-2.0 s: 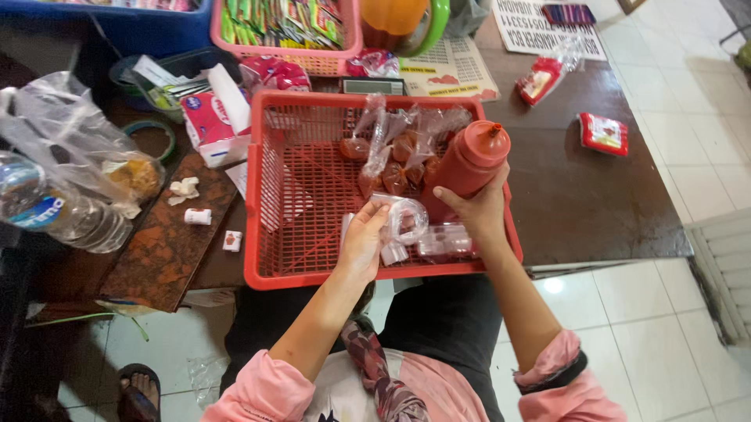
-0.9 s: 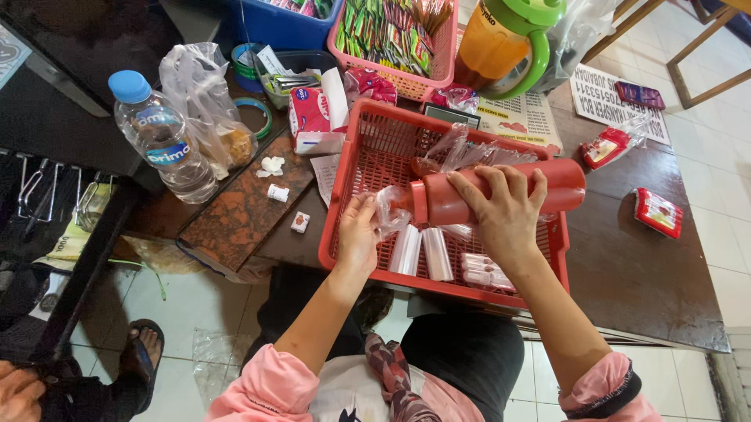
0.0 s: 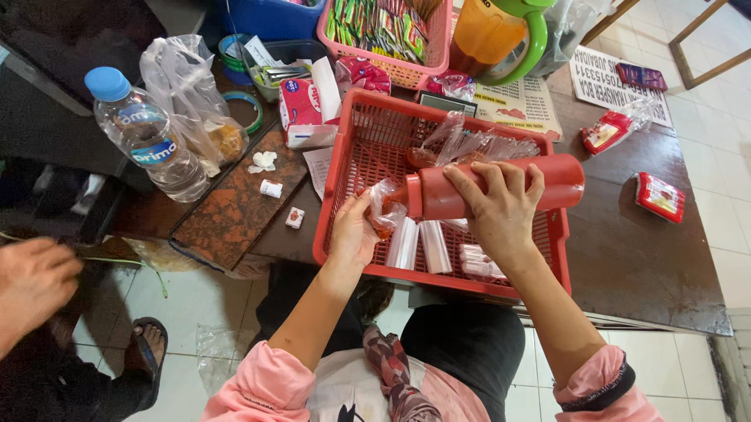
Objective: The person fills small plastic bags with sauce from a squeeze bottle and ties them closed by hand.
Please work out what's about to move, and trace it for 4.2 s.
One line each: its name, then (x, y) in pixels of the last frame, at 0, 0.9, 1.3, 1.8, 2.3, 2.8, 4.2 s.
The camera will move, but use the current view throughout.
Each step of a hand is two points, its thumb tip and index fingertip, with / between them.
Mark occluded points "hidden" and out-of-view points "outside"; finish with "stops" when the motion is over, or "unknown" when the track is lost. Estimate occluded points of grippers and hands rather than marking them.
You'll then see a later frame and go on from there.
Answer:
red sauce squeeze bottle: (490, 188) (502, 192) (566, 202) (587, 202) stops
small clear plastic bag: (385, 209) (415, 206) (435, 219) (441, 212) (450, 218) (442, 222) (430, 223)
left hand: (370, 192)/(369, 190) (404, 185)/(405, 188) (424, 199)/(430, 204) (428, 206)/(427, 195) (452, 216)/(446, 212) (444, 221)/(438, 215) (415, 220)/(426, 211)
right hand: (471, 199)/(449, 169) (475, 220)/(502, 170) (514, 213)/(569, 195) (464, 233)/(458, 230) (468, 219)/(458, 220) (449, 219)/(452, 210) (446, 222)/(451, 220)

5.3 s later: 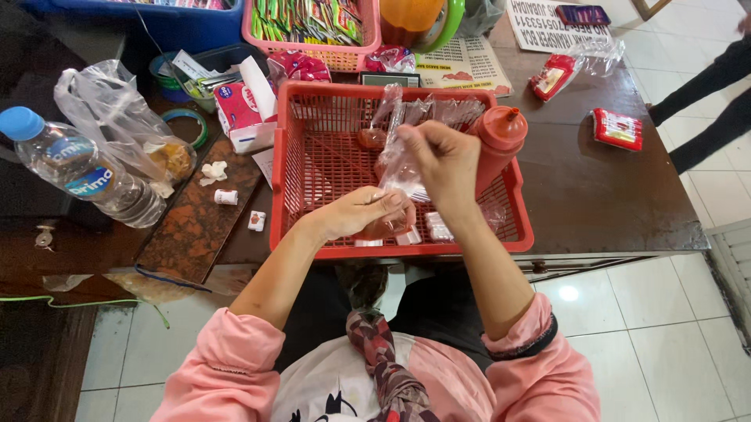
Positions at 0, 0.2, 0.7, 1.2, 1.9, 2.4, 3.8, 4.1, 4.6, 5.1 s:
small clear plastic bag: (397, 193) (395, 192) (389, 185) (373, 209) (371, 229) (368, 175) (370, 212) (389, 214) (389, 209) (370, 140)
left hand: (410, 196)/(400, 225) (404, 181)/(386, 218) (394, 180)/(377, 215) (366, 206)/(360, 224) (381, 222)/(375, 213) (363, 165)/(375, 162) (366, 196)/(378, 195) (385, 206)/(385, 205) (392, 212)/(390, 215) (371, 133)/(377, 130)
right hand: (395, 131)/(401, 154) (423, 114)/(429, 155) (462, 154)/(449, 165) (385, 210)/(388, 203) (370, 196)/(382, 207) (366, 184)/(364, 189) (374, 201)/(378, 221) (395, 178)/(395, 210) (428, 145)/(429, 176) (364, 171)/(365, 135)

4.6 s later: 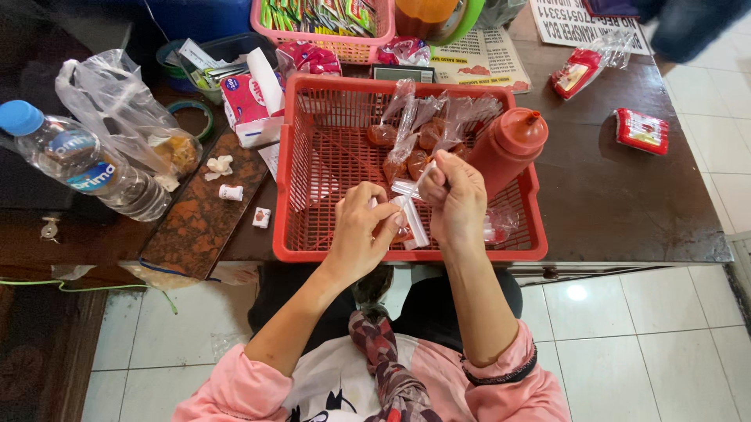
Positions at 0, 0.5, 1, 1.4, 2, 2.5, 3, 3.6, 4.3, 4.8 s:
small clear plastic bag: (397, 215) (379, 139) (373, 139) (377, 145) hidden hidden hidden hidden hidden hidden
small clear plastic bag: (406, 189) hidden hidden hidden (411, 148) (404, 135) (406, 131) (400, 140) (404, 136) (400, 141)
left hand: (399, 217)/(397, 220) (380, 132)/(387, 129) (368, 147)/(355, 136) (390, 162)/(386, 153) (395, 160)/(385, 144) (380, 150)/(375, 134) (377, 146)/(378, 146) (371, 135)/(373, 150) (391, 147)/(382, 163) (378, 159)/(373, 162)
right hand: (440, 149)/(440, 183) (372, 173)/(374, 134) (372, 147)/(387, 134) (408, 191)/(414, 185) (414, 132)/(415, 134) (424, 125)/(425, 125) (439, 118)/(439, 120) (425, 122)/(429, 119) (403, 133)/(414, 123) (401, 161)/(401, 135)

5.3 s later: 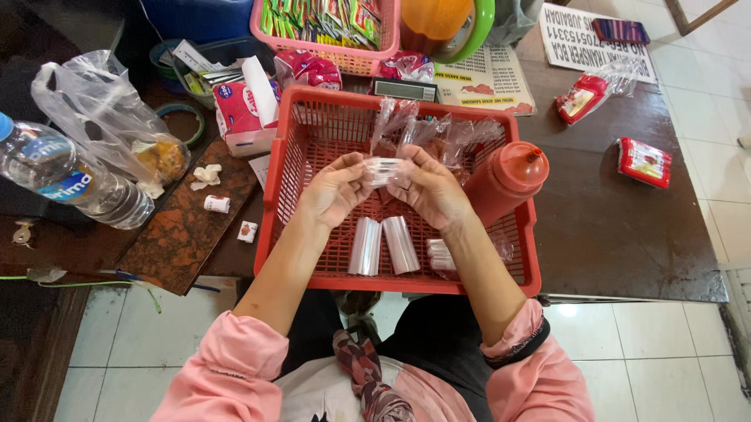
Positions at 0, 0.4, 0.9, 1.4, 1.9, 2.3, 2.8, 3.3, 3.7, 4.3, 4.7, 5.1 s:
small clear plastic bag: (384, 171) (393, 165) (380, 174) (400, 169) (377, 173) (381, 170) (376, 179) (366, 170) (377, 172) (387, 188) (402, 218) (435, 229)
left hand: (364, 170)/(359, 155) (391, 181)/(379, 158) (357, 175)/(360, 152) (386, 195)/(380, 160) (352, 176)/(356, 144) (358, 155)/(360, 141) (359, 181)/(356, 138) (341, 176)/(340, 140) (353, 175)/(356, 144) (397, 205)/(368, 168) (400, 210)/(397, 201) (424, 214)/(426, 211)
right hand: (404, 167)/(401, 148) (392, 172)/(410, 152) (389, 175)/(394, 147) (391, 168)/(413, 150) (383, 170)/(401, 140) (394, 170)/(392, 145) (396, 181)/(396, 152) (363, 210)/(360, 198) (379, 208)/(376, 197) (391, 200)/(389, 197) (404, 228)/(399, 217) (450, 239)/(480, 231)

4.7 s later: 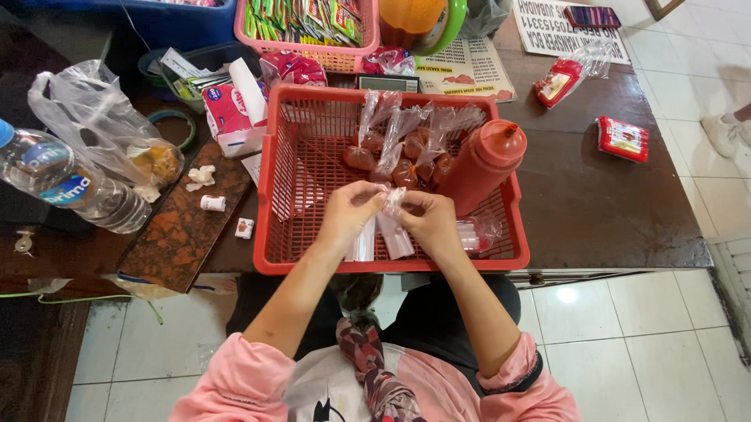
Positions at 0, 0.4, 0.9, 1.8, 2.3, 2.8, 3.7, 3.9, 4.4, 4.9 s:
red sauce squeeze bottle: (481, 166) (481, 166) (468, 160) (436, 152) (440, 154) (442, 156) (476, 170) (483, 166) stops
small clear plastic bag: (392, 202) (425, 212) (377, 197) (347, 196) (353, 200) (352, 203) (389, 202) (391, 198) stops
left hand: (389, 194)/(386, 186) (413, 198)/(415, 196) (361, 186)/(362, 182) (328, 185)/(329, 184) (331, 184)/(333, 184) (333, 184)/(336, 184) (377, 186)/(374, 184) (380, 187)/(376, 181) (382, 190)/(372, 184) (382, 189)/(384, 188)
right hand: (394, 211)/(388, 201) (439, 218)/(467, 209) (438, 181)/(497, 134) (417, 168)/(387, 148) (423, 168)/(390, 149) (428, 173)/(394, 151) (455, 190)/(504, 150) (461, 185)/(525, 150) (403, 202)/(395, 197) (386, 196)/(386, 192)

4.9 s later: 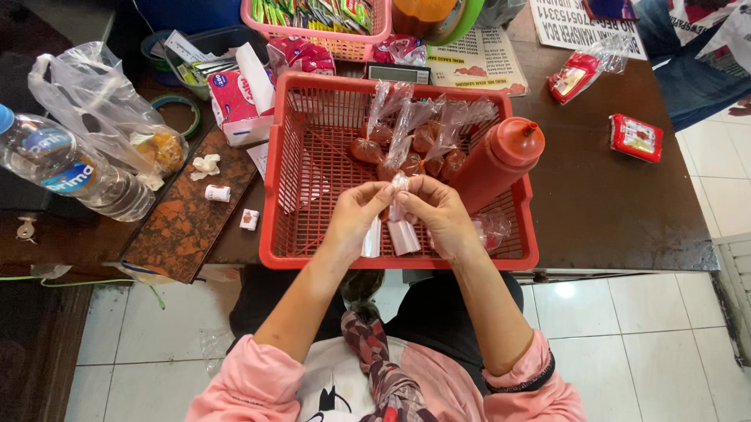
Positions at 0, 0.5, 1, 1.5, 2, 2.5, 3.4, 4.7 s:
small clear plastic bag: (398, 192) (395, 193) (387, 193) (388, 184) (380, 179) (369, 174) (386, 197) (369, 176)
left hand: (391, 186)/(393, 184) (391, 204)/(392, 190) (390, 184)/(386, 176) (377, 181)/(381, 171) (370, 160)/(377, 143) (356, 164)/(365, 124) (396, 190)/(404, 225) (370, 156)/(362, 154)
right hand: (395, 193)/(395, 189) (407, 173)/(396, 166) (395, 188)/(387, 180) (401, 182)/(397, 180) (400, 184)/(386, 172) (380, 185)/(365, 156) (403, 104)/(427, 148) (364, 188)/(364, 209)

